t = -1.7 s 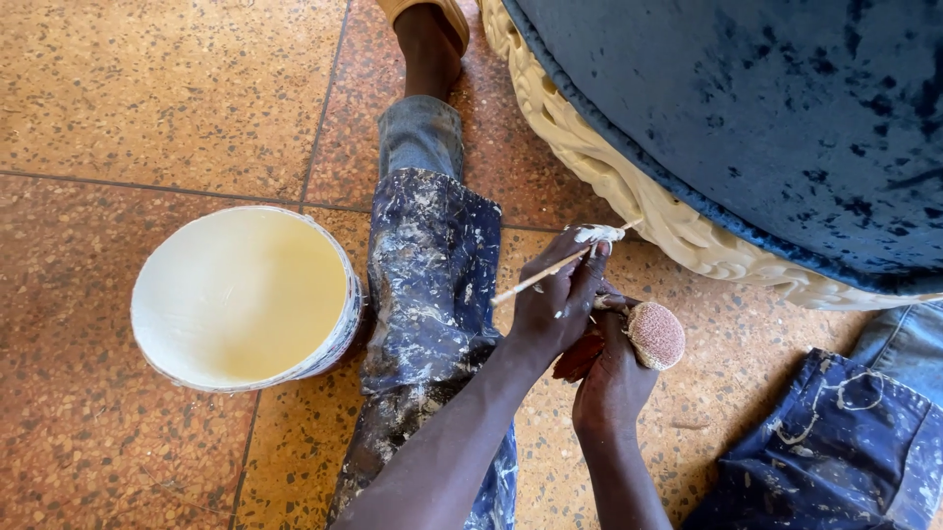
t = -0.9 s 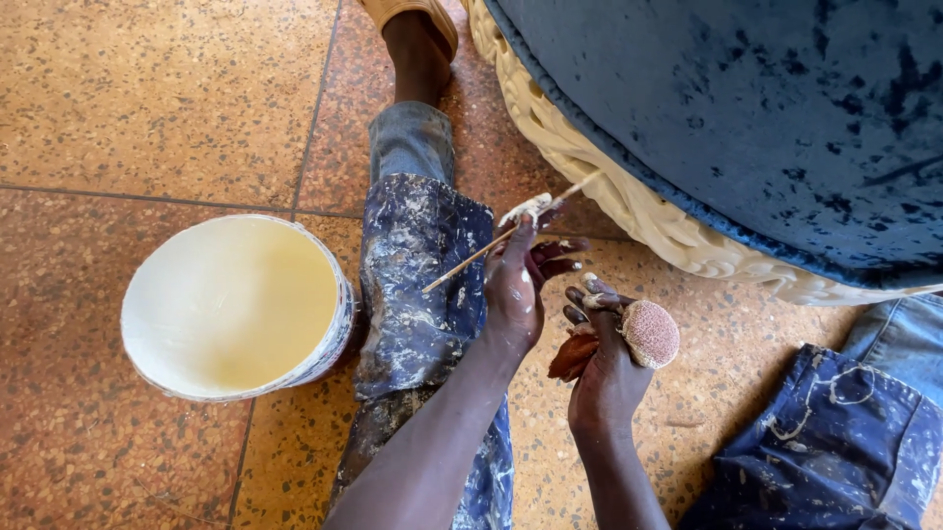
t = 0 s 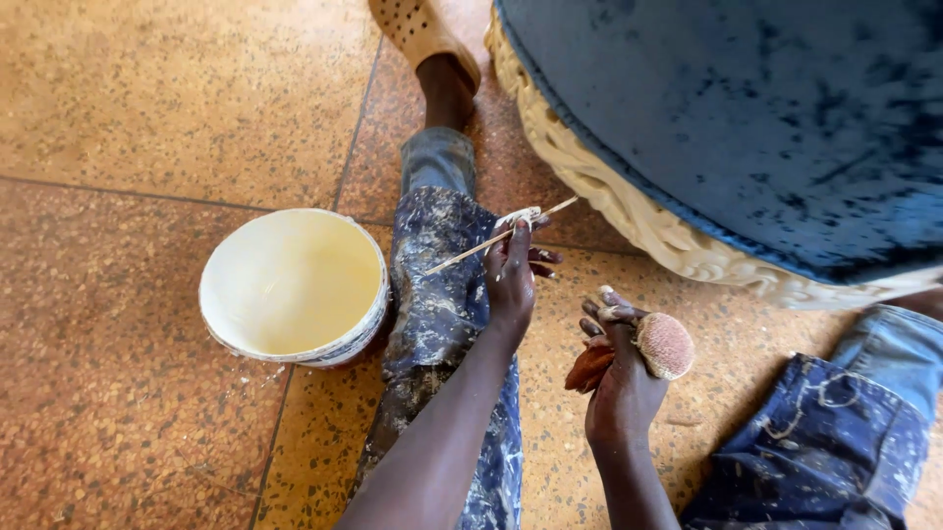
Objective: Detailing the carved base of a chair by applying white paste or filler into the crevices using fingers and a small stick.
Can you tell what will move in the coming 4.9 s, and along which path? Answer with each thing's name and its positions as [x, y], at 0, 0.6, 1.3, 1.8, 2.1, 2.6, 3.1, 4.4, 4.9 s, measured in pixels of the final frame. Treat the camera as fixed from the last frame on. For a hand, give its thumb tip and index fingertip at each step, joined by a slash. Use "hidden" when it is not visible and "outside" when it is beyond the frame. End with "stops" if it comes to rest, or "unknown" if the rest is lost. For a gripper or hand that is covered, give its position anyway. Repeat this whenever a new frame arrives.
thin wooden stick: [501, 236] [208, 221] [120, 218] [234, 239] [214, 247] [67, 278] [112, 333] [692, 321] [682, 321]
round cloth dabbing pad with orange tail: [659, 347] [592, 353] [405, 364] [374, 376] [377, 380] [402, 370] [440, 369] [719, 394] [723, 398]
left hand: [519, 226]/[539, 223] [277, 232]/[277, 258] [183, 235]/[207, 258] [261, 249]/[260, 253] [237, 240]/[244, 250] [68, 276]/[83, 275] [179, 330]/[202, 331] [691, 286]/[702, 260] [682, 293]/[692, 264]
right hand: [616, 322]/[608, 305] [554, 332]/[539, 316] [371, 377]/[356, 347] [336, 393]/[325, 366] [342, 398]/[333, 352] [363, 382]/[356, 345] [397, 375]/[393, 358] [685, 373]/[665, 370] [687, 373]/[671, 359]

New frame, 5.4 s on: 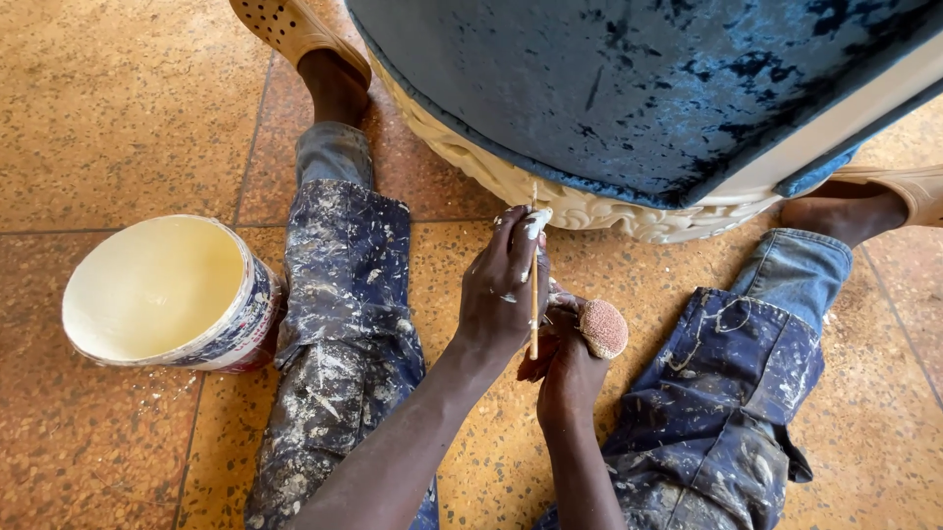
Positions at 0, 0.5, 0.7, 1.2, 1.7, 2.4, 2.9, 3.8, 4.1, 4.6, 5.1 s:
thin wooden stick: [535, 272] [525, 277] [526, 277] [447, 243] [410, 195] [315, 215] [410, 313] [430, 230] [370, 307] [385, 302] [359, 295]
round cloth dabbing pad with orange tail: [600, 330] [580, 326] [579, 322] [558, 315] [521, 319] [476, 307] [477, 286] [407, 258] [304, 267] [278, 267] [177, 346]
left hand: [537, 243]/[538, 222] [531, 258]/[530, 221] [531, 253]/[532, 220] [464, 218]/[461, 197] [421, 167]/[426, 154] [341, 213]/[373, 220] [400, 324]/[405, 305] [394, 300]/[358, 265] [265, 281]/[298, 269] [252, 294]/[264, 262] [187, 366]/[160, 342]
right hand: [560, 316]/[548, 316] [548, 312]/[532, 307] [548, 310]/[534, 307] [522, 294]/[515, 292] [488, 305]/[481, 299] [437, 297]/[431, 294] [441, 298]/[426, 247] [385, 295]/[427, 271] [347, 370]/[361, 289] [340, 331]/[350, 298] [314, 314]/[317, 305]

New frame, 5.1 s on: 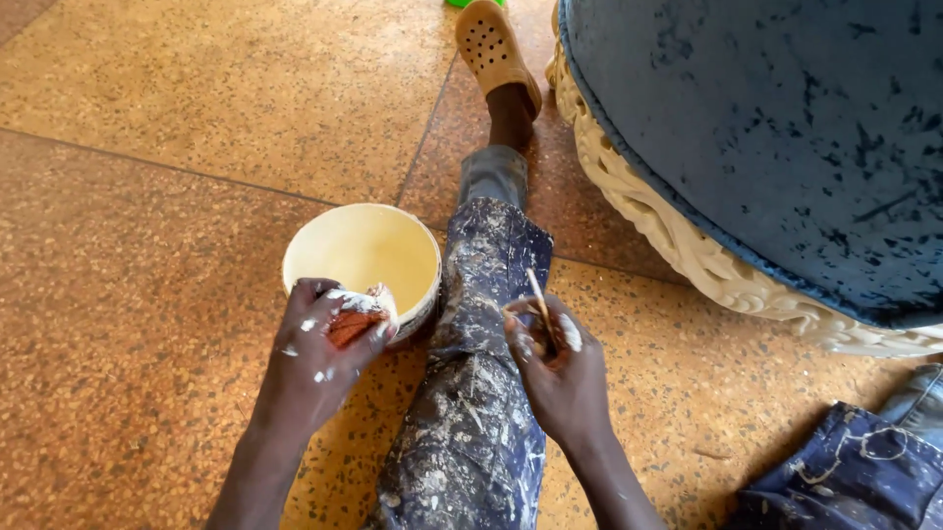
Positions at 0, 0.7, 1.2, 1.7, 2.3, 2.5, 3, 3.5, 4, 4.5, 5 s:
thin wooden stick: [550, 317] [479, 301] [490, 282] [703, 319] [674, 371] [678, 370] [687, 382] [709, 402] [717, 414] [724, 429] [722, 420]
round cloth dabbing pad with orange tail: [368, 314] [377, 269] [393, 316] [607, 247] [631, 220] [605, 187] [663, 226] [605, 212] [633, 242] [623, 236] [680, 277]
left hand: [375, 334]/[354, 306] [378, 271]/[374, 259] [405, 275]/[403, 285] [594, 235]/[593, 237] [635, 209]/[631, 195] [626, 191]/[619, 184] [671, 223]/[667, 210] [621, 212]/[613, 204] [633, 226]/[628, 224] [640, 237]/[633, 236] [694, 269]/[689, 267]
right hand: [508, 323]/[505, 314] [466, 307]/[458, 304] [471, 295]/[454, 293] [678, 309]/[653, 317] [681, 323]/[668, 310] [679, 322]/[670, 303] [690, 340]/[682, 321] [716, 362]/[705, 338] [728, 373]/[716, 348] [736, 390]/[722, 362] [736, 396]/[722, 368]

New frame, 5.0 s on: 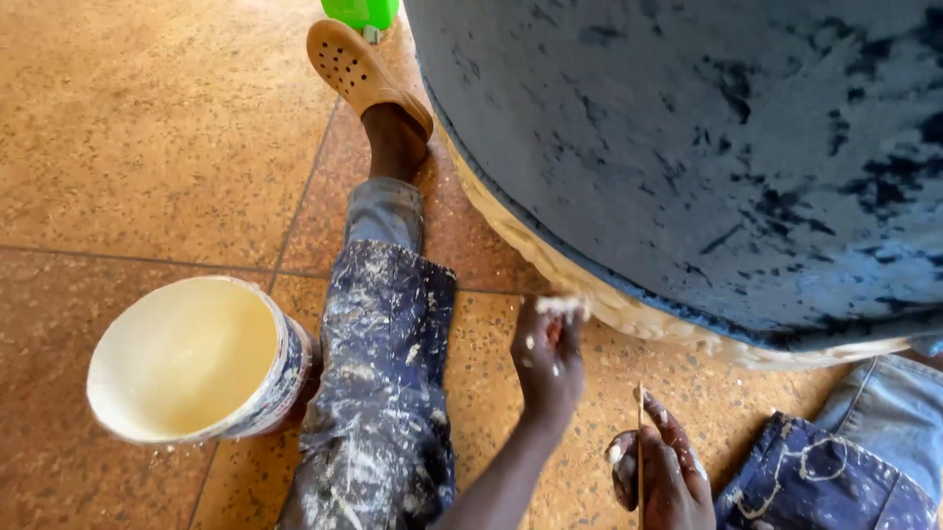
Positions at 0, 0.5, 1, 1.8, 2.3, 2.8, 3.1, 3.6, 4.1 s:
thin wooden stick: [641, 464] [663, 496] outside outside outside outside outside outside outside
round cloth dabbing pad with orange tail: [561, 314] [511, 269] [559, 298] [614, 355] [640, 358] [721, 379] [584, 329] [720, 369] [755, 372]
left hand: [575, 302]/[569, 301] [531, 262]/[525, 253] [553, 292]/[549, 281] [628, 354]/[613, 348] [647, 347]/[634, 338] [722, 376]/[709, 369] [609, 327]/[595, 322] [734, 381]/[726, 375] [776, 376]/[771, 365]
right hand: [652, 434]/[639, 400] [675, 453]/[661, 412] [716, 482]/[707, 440] [740, 494]/[741, 450] [728, 492]/[725, 444] [728, 485]/[726, 442] [734, 491]/[733, 447] [784, 519]/[777, 473] [792, 523]/[781, 479]

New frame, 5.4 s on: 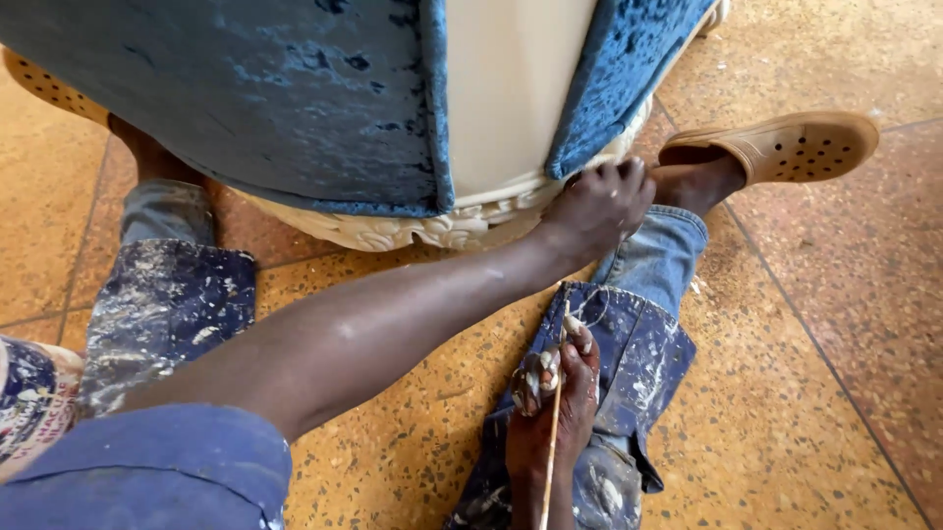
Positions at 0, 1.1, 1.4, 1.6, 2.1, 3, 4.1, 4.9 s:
thin wooden stick: [554, 427] [537, 435] [536, 443] [528, 450] [528, 441] hidden [314, 481] [486, 414]
round cloth dabbing pad with orange tail: [625, 165] [587, 199] [520, 225] [473, 254] [474, 253] [16, 382] [117, 407] [371, 269]
left hand: [616, 196]/[618, 182] [559, 212]/[557, 208] [515, 239]/[513, 229] [461, 268]/[463, 263] [480, 249]/[470, 237] [35, 376]/[24, 380] [65, 386]/[126, 367] [371, 267]/[368, 264]
right hand: [572, 352]/[574, 327] [554, 342]/[554, 312] [554, 339]/[555, 312] [547, 343]/[547, 321] [544, 344]/[545, 317] [396, 338]/[383, 308] [270, 348]/[257, 341] [459, 318]/[439, 308]

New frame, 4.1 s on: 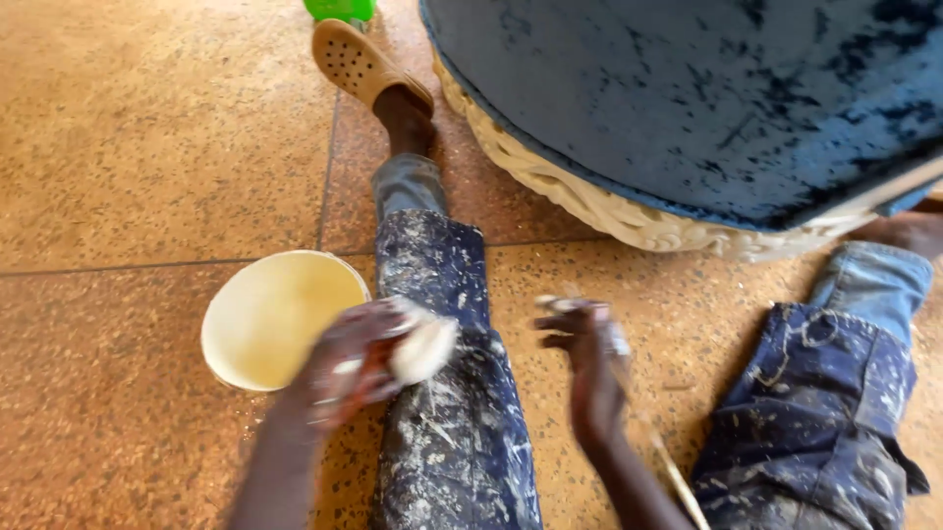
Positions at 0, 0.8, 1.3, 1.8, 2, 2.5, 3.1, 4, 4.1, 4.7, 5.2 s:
thin wooden stick: [648, 430] [759, 393] [782, 413] [774, 410] [763, 407] [707, 369] [648, 331] [594, 304] [591, 303] [575, 297] [568, 293]
round cloth dabbing pad with orange tail: [418, 350] [613, 257] [618, 260] [584, 232] [517, 201] [507, 192] [494, 170] [472, 151] [456, 134] [461, 138] [460, 111]
left hand: [391, 326]/[413, 317] [617, 255]/[607, 252] [620, 247]/[609, 242] [589, 227]/[582, 209] [542, 195]/[520, 196] [518, 184]/[519, 196] [507, 164]/[508, 170] [470, 142]/[469, 146] [462, 137]/[462, 141] [470, 139]/[464, 138] [469, 116]/[464, 107]
right hand: [594, 314]/[556, 307] [738, 309]/[692, 299] [771, 318]/[725, 304] [766, 317]/[723, 304] [749, 317]/[706, 306] [692, 316]/[660, 311] [629, 281]/[598, 285] [573, 262]/[550, 270] [569, 263]/[545, 271] [547, 248]/[526, 260] [542, 253]/[522, 266]

